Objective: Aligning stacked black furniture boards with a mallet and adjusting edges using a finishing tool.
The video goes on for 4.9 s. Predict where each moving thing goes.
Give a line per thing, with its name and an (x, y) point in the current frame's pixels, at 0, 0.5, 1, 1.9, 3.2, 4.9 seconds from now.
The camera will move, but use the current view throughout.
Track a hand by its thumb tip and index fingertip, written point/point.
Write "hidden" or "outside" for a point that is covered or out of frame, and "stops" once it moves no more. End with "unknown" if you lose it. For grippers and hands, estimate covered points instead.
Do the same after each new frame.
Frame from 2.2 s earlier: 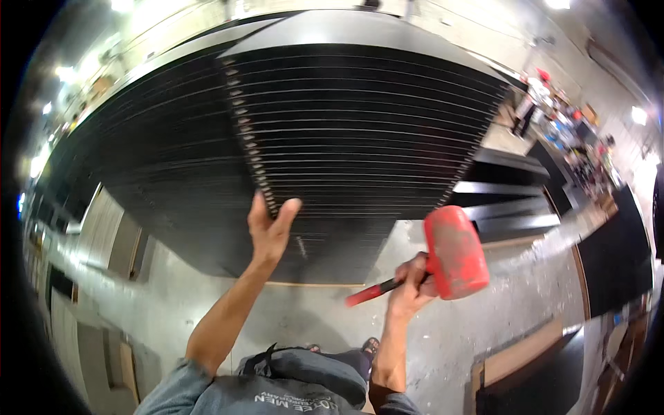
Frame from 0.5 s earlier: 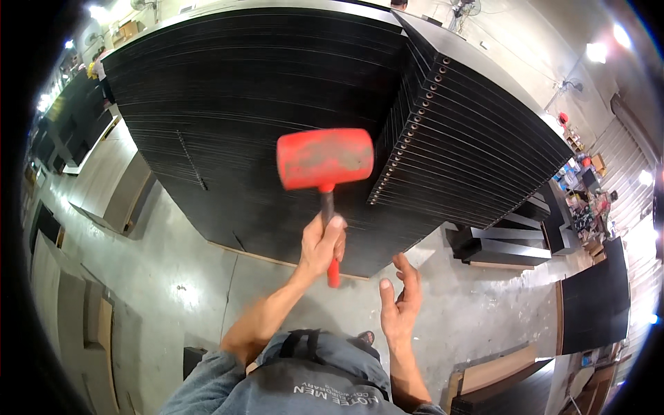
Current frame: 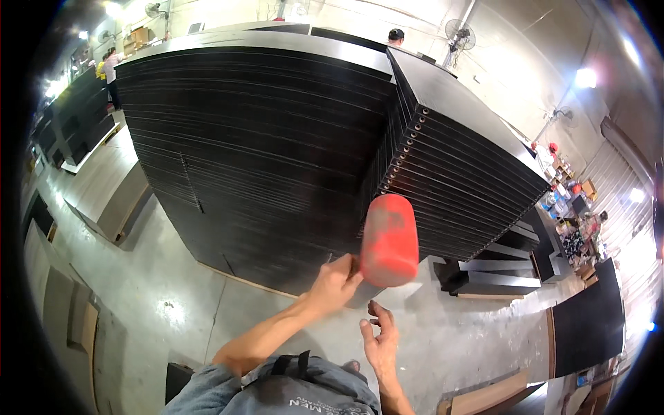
red rubber mallet: (382, 247) (327, 182) (344, 151) (325, 96) (316, 33) (322, 30)
left hand: (364, 275)/(359, 263) (348, 230)/(352, 223) (347, 199)/(353, 198) (337, 157)/(347, 155) (300, 39)/(289, 39) (232, 295)/(237, 299)
right hand: (365, 321)/(374, 304) (384, 328)/(391, 313) (374, 328)/(380, 312) (402, 321)/(411, 307) (548, 185)/(531, 171) unknown

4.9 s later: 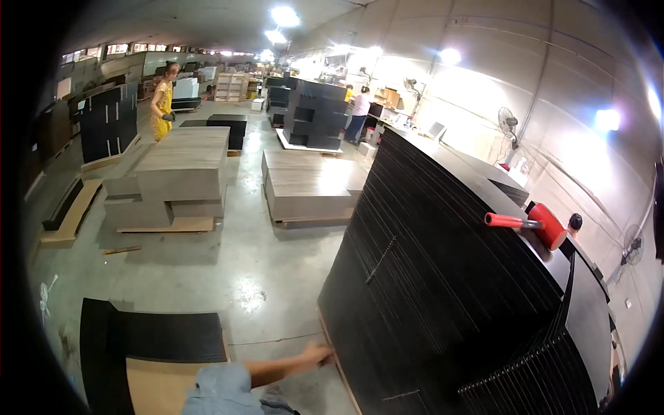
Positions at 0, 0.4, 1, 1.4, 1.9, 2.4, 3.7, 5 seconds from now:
left hand: (335, 348)/(334, 353) (324, 378)/(332, 384) outside outside outside outside unknown

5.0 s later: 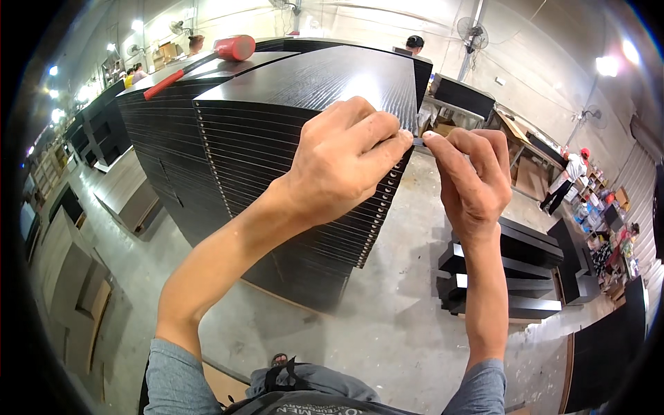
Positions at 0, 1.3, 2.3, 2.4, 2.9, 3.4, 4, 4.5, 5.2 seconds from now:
thin dark metal scraper blade: (417, 141) (407, 164) (396, 173) (377, 223) (375, 236) (371, 244) (382, 204) (384, 208) (362, 238)
left hand: (383, 148)/(406, 133) (372, 164)/(390, 156) (362, 189)/(381, 182) (361, 222)/(371, 218) (363, 236)/(359, 236) (356, 246)/(354, 246) (363, 207)/(382, 202) (361, 212)/(378, 210) (343, 258)/(341, 253)
right hand: (440, 153)/(432, 134) (431, 177)/(425, 161) (414, 193)/(412, 182) (398, 221)/(397, 217) (387, 233)/(389, 230) (385, 243)/(384, 239) (399, 206)/(397, 198) (401, 210)/(397, 202) (383, 240)/(374, 233)

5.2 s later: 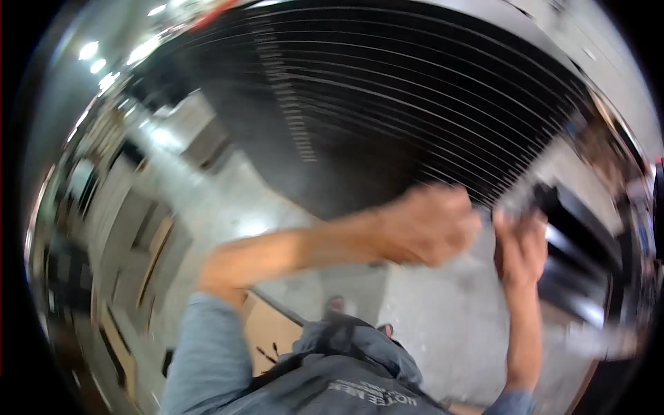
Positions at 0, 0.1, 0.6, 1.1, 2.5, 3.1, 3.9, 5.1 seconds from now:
thin dark metal scraper blade: (486, 216) (456, 260) (423, 285) (400, 253) (579, 145) (542, 185) (493, 232) (450, 261)
left hand: (458, 238)/(458, 231) (432, 272)/(428, 268) (417, 279)/(406, 292) (378, 252)/(378, 267) (559, 119)/(558, 152) (530, 164)/(525, 193) (482, 215)/(472, 237) (445, 242)/(436, 260)
right hand: (506, 222)/(503, 213) (465, 265)/(467, 273) (444, 283)/(440, 281) (482, 226)/(501, 212) (608, 143)/(590, 160) (580, 179)/(558, 192) (521, 225)/(500, 241) (474, 250)/(459, 260)

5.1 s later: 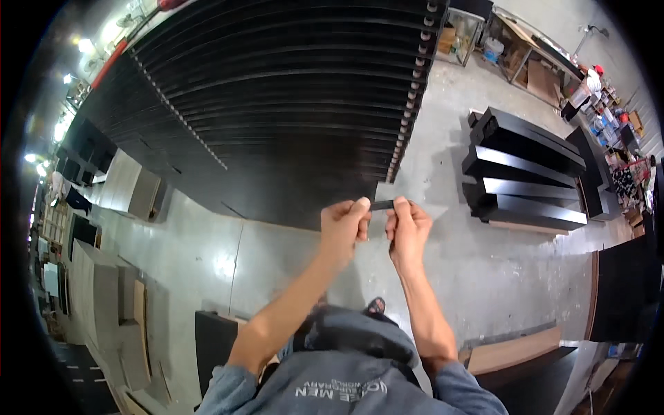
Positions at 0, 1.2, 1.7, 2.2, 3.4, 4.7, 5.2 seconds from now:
thin dark metal scraper blade: (381, 205) (329, 237) (322, 216) (101, 41) outside outside outside
left hand: (366, 189)/(365, 210) (311, 242)/(312, 251) (291, 220)/(299, 233) (94, 74)/(109, 59) (144, 47)/(185, 58) outside outside
right hand: (402, 186)/(390, 202) (395, 176)/(402, 161) (440, 3)/outside outside (453, 73)/(484, 37) outside (483, 9)/outside

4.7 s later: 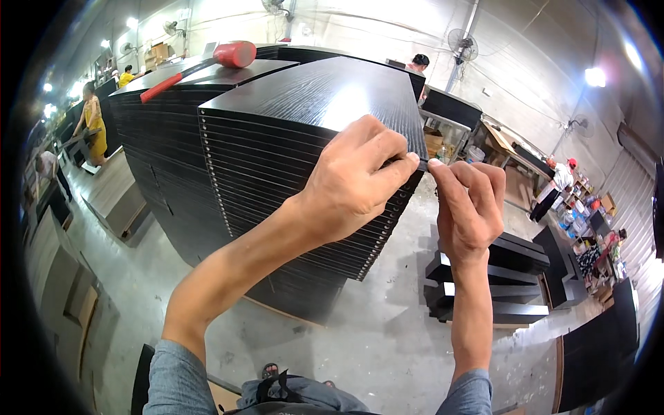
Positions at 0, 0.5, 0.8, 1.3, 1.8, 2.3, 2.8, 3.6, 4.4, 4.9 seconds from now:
thin dark metal scraper blade: (422, 164) (426, 166) (425, 163) (414, 174) (401, 197) (339, 318) (320, 312) (333, 298) (423, 175) (411, 197)
left hand: (397, 169)/(414, 158) (394, 177)/(416, 165) (395, 172)/(415, 163) (386, 183)/(402, 174) (377, 203)/(395, 198) (332, 321)/(338, 313) (297, 314)/(298, 327) (307, 306)/(311, 322) (403, 178)/(410, 209) (390, 205)/(396, 234)
right hand: (439, 175)/(438, 161) (439, 182)/(438, 170) (446, 180)/(443, 162) (430, 191)/(430, 175) (420, 212)/(417, 197) (353, 322)/(350, 313) (346, 309)/(352, 301) (370, 289)/(365, 291) (445, 154)/(428, 182) (429, 176)/(413, 205)

